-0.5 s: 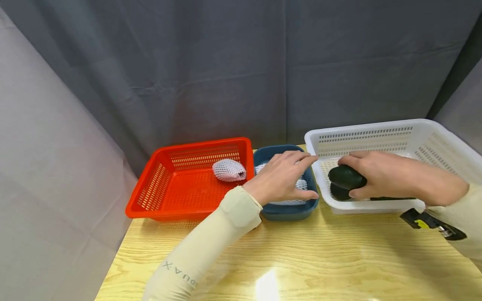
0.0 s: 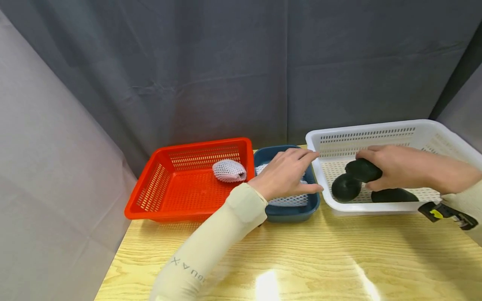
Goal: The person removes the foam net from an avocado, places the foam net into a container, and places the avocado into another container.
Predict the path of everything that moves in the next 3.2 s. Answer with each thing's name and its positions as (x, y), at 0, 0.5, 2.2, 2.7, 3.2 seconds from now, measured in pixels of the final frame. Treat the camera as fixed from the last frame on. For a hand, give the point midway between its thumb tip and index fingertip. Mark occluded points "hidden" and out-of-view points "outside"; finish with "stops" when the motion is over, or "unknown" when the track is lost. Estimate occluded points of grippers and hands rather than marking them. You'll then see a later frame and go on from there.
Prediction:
dark green avocado: (364, 171) (376, 167) (384, 170) (381, 174) (377, 177)
left hand: (326, 170) (349, 160) (359, 167) (357, 167) (349, 165)
right hand: (363, 176) (376, 173) (385, 176) unknown

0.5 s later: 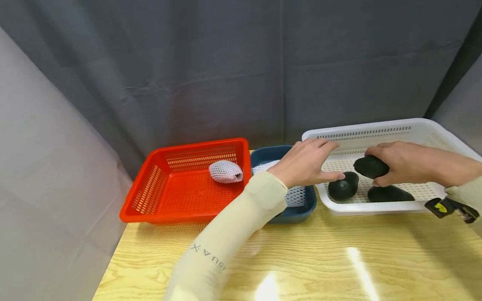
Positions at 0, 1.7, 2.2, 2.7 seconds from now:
left hand: (345, 160) (355, 167) (353, 167) (345, 165)

